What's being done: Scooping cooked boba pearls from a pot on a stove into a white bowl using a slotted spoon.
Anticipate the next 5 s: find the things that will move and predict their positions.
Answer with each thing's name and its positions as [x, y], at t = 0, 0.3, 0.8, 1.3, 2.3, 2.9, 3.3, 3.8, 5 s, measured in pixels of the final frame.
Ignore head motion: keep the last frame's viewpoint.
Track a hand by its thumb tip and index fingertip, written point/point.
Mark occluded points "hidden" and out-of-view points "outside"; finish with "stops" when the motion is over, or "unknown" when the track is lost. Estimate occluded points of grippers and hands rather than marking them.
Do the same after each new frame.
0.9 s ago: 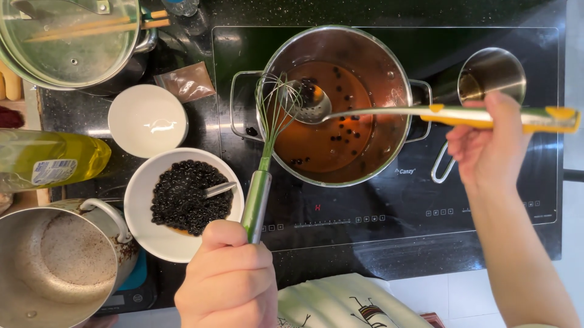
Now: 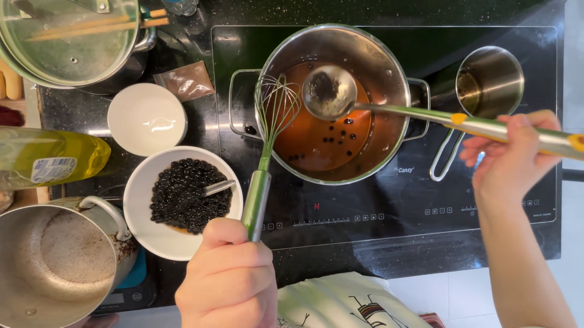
slotted spoon with yellow-trimmed handle: [433, 116] [429, 126] [430, 75] [436, 94] [437, 116] [448, 110] [446, 106] [410, 153] [449, 139]
metal wire whisk: [266, 162] [266, 163] [268, 165] [271, 164] [271, 162] [270, 163] [274, 155] [274, 149] [286, 187]
scoop of black boba pearls: [323, 88] [306, 120] [314, 84] [327, 79] [341, 81] [342, 80] [341, 106] [294, 155] [329, 116]
left hand: outside/[261, 295] outside/[258, 296] outside/[262, 299] outside/[259, 299] [295, 324]/[258, 300] outside/[259, 294] [302, 275]/[268, 253] [304, 284]/[273, 253] [316, 301]/[282, 281]
right hand: [516, 120]/[511, 130] [513, 114]/[505, 130] [522, 48]/[502, 69] [521, 90]/[513, 96] [524, 130]/[501, 130] [546, 136]/[530, 132] [541, 113]/[529, 114] [481, 150]/[468, 152] outside/[550, 186]

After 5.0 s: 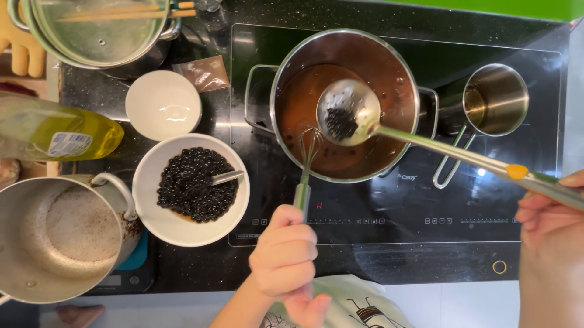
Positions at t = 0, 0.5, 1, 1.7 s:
slotted spoon with yellow-trimmed handle: [456, 153] [459, 132] [430, 133] [359, 137]
scoop of black boba pearls: [340, 123] [351, 102] hidden hidden
left hand: [330, 291]/[295, 272] [337, 280]/[304, 272] [331, 278]/[297, 270] [329, 280]/[297, 271]
right hand: outside/[553, 205] [581, 200]/[554, 206] unknown

